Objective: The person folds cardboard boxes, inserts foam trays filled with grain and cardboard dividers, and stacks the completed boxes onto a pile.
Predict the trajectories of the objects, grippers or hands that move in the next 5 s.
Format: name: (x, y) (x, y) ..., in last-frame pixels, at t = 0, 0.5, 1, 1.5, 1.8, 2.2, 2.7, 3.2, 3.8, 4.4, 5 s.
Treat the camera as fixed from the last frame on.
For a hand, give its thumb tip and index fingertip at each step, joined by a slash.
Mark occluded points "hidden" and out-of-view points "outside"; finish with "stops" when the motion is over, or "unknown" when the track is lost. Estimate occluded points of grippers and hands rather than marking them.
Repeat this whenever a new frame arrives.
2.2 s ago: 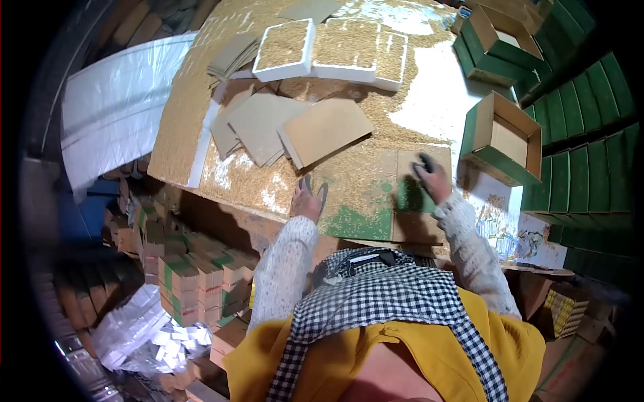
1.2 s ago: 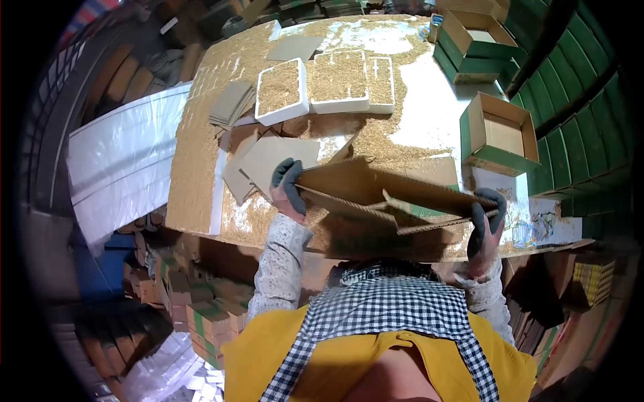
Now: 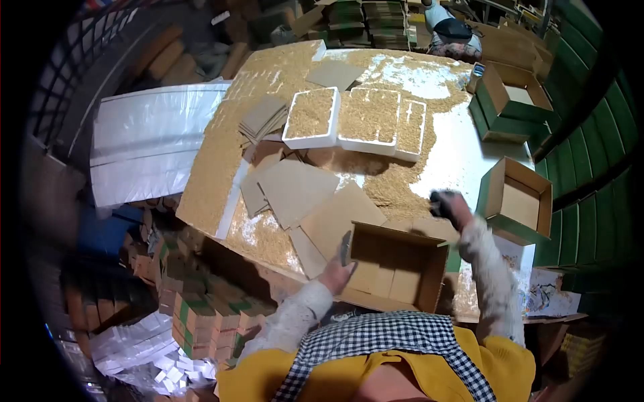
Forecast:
green and brown cardboard box: (394, 267) (362, 251) (373, 253) (390, 255) (428, 261) (428, 261) (428, 261) (428, 261) (393, 251) (517, 222) (531, 195)
white foam tray of grain: (368, 119) (384, 120) (440, 263) (392, 257) (399, 252) (399, 252) (399, 252) hidden hidden hidden hidden
cardboard divider sheet: (340, 214) (340, 214) (340, 214) (342, 205) (332, 213) (346, 204) (339, 226) (391, 231) (530, 197) stops
small printed packet: hidden hidden hidden hidden hidden (493, 287) (496, 291) (473, 247) hidden hidden hidden
left hand: (360, 264)/(347, 236) (354, 246)/(348, 231) (361, 236)/(360, 227) (335, 216)/(312, 195) (322, 212)/(309, 195) (311, 219)/(305, 208) (304, 243)/(295, 231) (395, 279)/(404, 262) (341, 254)/(329, 229) (446, 222)/(445, 212) (472, 232)/(480, 216)
right hand: (433, 190)/(435, 204) (397, 128)/(394, 126) (493, 270)/(485, 261) (432, 263)/(445, 247) (494, 286)/(506, 280) (500, 292)/(505, 289) (504, 298)/(510, 290) (464, 248)/(471, 233) (436, 256)/(436, 244) (542, 257)/(549, 240) (553, 216)/(548, 211)

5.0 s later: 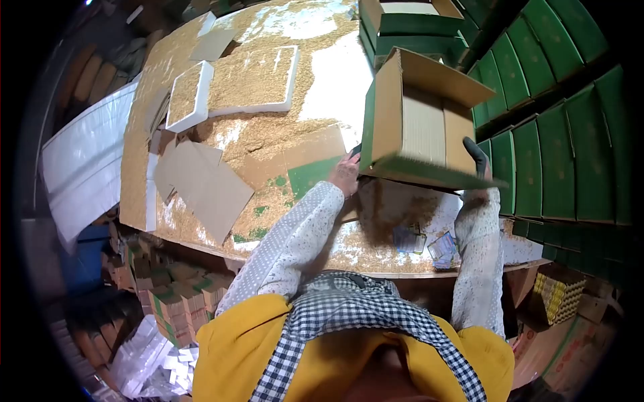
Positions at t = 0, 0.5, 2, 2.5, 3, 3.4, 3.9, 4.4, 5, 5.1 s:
green and brown cardboard box: (297, 176) (281, 185) (226, 236) (212, 238) (206, 212) (210, 206) (219, 210) (217, 204) (236, 213) (236, 213)
white foam tray of grain: (189, 95) (189, 95) (189, 95) (189, 95) (192, 97) (216, 97) (260, 209) (252, 204) (257, 201) (257, 201)
cardboard divider sheet: (211, 193) (211, 193) (211, 193) (211, 193) (211, 193) (211, 193) (211, 193) (191, 204) (192, 199) (191, 197)
left hand: (358, 176)/(366, 156) (262, 209)/(249, 196) (226, 232)/(198, 203) (174, 231)/(172, 198) (209, 196)/(209, 182) (207, 190)/(204, 177) (206, 187)/(214, 181) (177, 213)/(180, 210) (180, 212)/(176, 203) (185, 212)/(180, 203)
right hand: (470, 147)/(462, 141) (387, 199)/(392, 183) (254, 208)/(250, 176) (280, 202)/(284, 193) (186, 130)/(190, 134) (204, 102)/(209, 100) (256, 211)/(258, 210) (248, 209)/(243, 189) (415, 249)/(427, 236) (416, 250)/(427, 241)

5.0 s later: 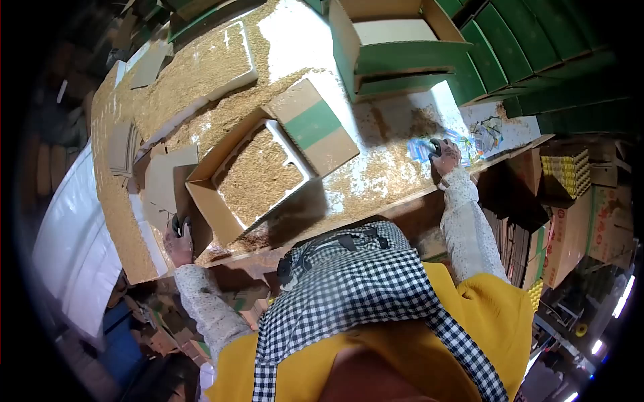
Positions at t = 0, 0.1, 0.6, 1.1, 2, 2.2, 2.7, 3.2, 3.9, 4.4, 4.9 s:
green and brown cardboard box: (250, 176) (250, 176) (250, 176) (250, 176) (250, 176) (250, 176) (250, 176) (250, 176) (258, 168) outside (392, 13)
green and brown cardboard box: (312, 126) (312, 126) (312, 126) (312, 126) (312, 126) (312, 126) (312, 126) (312, 126) (312, 126) (312, 126) (274, 155)
cardboard divider sheet: (191, 206) (191, 204) (176, 215) (216, 168) (162, 180) (173, 169) (251, 183) (239, 193) (397, 2) stops
small printed packet: (423, 149) (429, 148) (424, 154) (255, 127) (235, 159) (236, 188) hidden hidden hidden hidden hidden
small printed packet: hidden hidden hidden hidden (236, 153) (242, 148) (417, 136) (381, 145) hidden hidden hidden
left hand: (185, 223)/(176, 216) (189, 220)/(180, 214) (174, 236)/(165, 231) (244, 207)/(231, 189) (198, 217)/(181, 204) (210, 209)/(189, 199) (269, 210)/(267, 189) (237, 221)/(234, 201) (223, 192)/(227, 185) (370, 89)/(361, 66) (309, 135)/(291, 121)
right hand: (432, 156)/(438, 139) (434, 156)/(440, 144) (427, 163)/(436, 155) (271, 134)/(260, 123) (256, 163)/(258, 156) (267, 158)/(263, 151) (422, 143)/(431, 124) (260, 180)/(251, 174) (278, 144)/(299, 109) (493, 10)/outside (492, 15)/(483, 4)

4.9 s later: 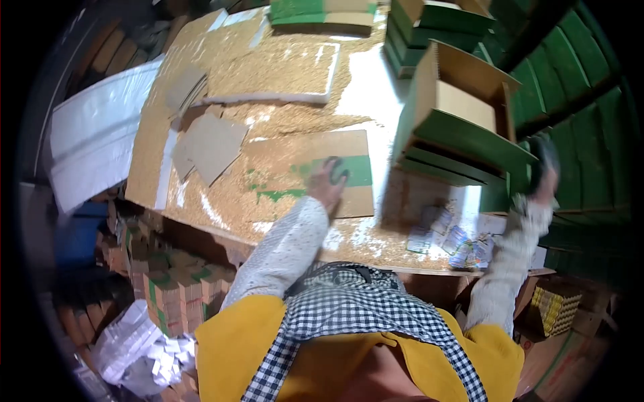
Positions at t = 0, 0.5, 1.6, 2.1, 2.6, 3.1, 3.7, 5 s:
green and brown cardboard box: (310, 175) (261, 179) (265, 226) (243, 222) (280, 202) (289, 202) (267, 211) (267, 211)
white foam tray of grain: hidden (144, 179) (144, 179) (144, 179) (144, 179) (152, 178) (236, 156) (282, 200)
cardboard divider sheet: (213, 146) (213, 146) (213, 146) (213, 146) (213, 146) (213, 146) (213, 146) (248, 141)
left hand: (345, 178)/(338, 159) (242, 159)/(242, 158) (275, 284)/(286, 244) (182, 229)/(210, 187) (205, 177)/(196, 167) (145, 197)/(151, 199) (180, 169)/(198, 161) (229, 152)/(216, 155)
right hand: (541, 151)/(539, 137) (352, 176)/(361, 173) (311, 185)/(309, 157) (324, 216)/(321, 184) (329, 186)/(338, 152) (330, 180)/(335, 149) (312, 160)/(304, 155) (412, 217)/(428, 214)

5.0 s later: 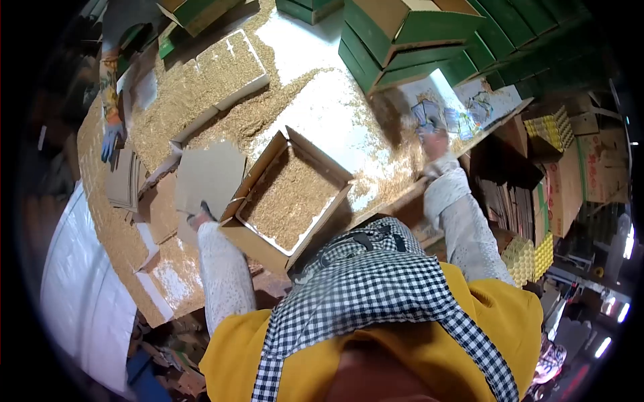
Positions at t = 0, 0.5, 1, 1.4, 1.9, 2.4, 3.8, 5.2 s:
green and brown cardboard box: (289, 201) (289, 201) (289, 201) (280, 209) (295, 185) outside outside outside
cardboard divider sheet: (211, 179) (178, 227) (275, 205) (293, 196) (293, 196) (293, 196) (293, 196) hidden
small printed packet: (427, 116) (428, 94) (301, 178) hidden hidden hidden hidden hidden
left hand: (203, 203)/(194, 215) (187, 243)/(175, 244) (318, 218)/(309, 207) (230, 251)/(215, 242) (255, 202)/(251, 198) (412, 58)/(399, 36) (396, 34)/(372, 15) (490, 188)/(486, 187)
right hand: (416, 126)/(425, 116) (423, 104)/(422, 98) (312, 185)/(295, 176) (310, 163)/(302, 159) (326, 156)/(327, 125) outside (465, 3)/outside (547, 194)/(546, 194)

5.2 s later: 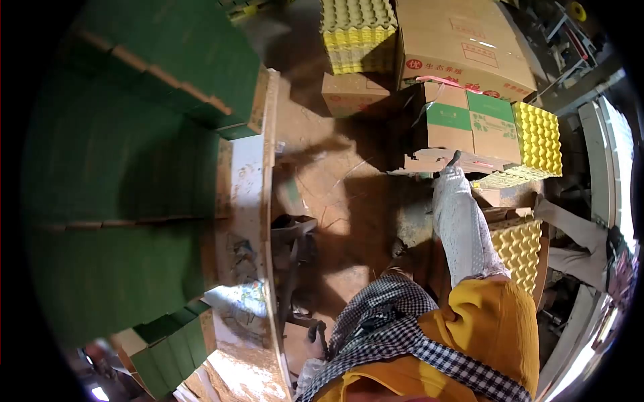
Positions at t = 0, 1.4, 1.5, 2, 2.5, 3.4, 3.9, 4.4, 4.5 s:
green and brown cardboard box: (468, 126) (353, 315) (314, 333) outside outside outside outside outside outside
left hand: (320, 328)/(321, 324) (288, 350)/(298, 340) (263, 367)/(275, 357) outside outside outside outside outside outside
right hand: (442, 130)/(440, 134) (385, 335)/(375, 326) (368, 359)/(359, 350) outside (230, 379)/(226, 365) outside outside outside (221, 400)/(226, 396)

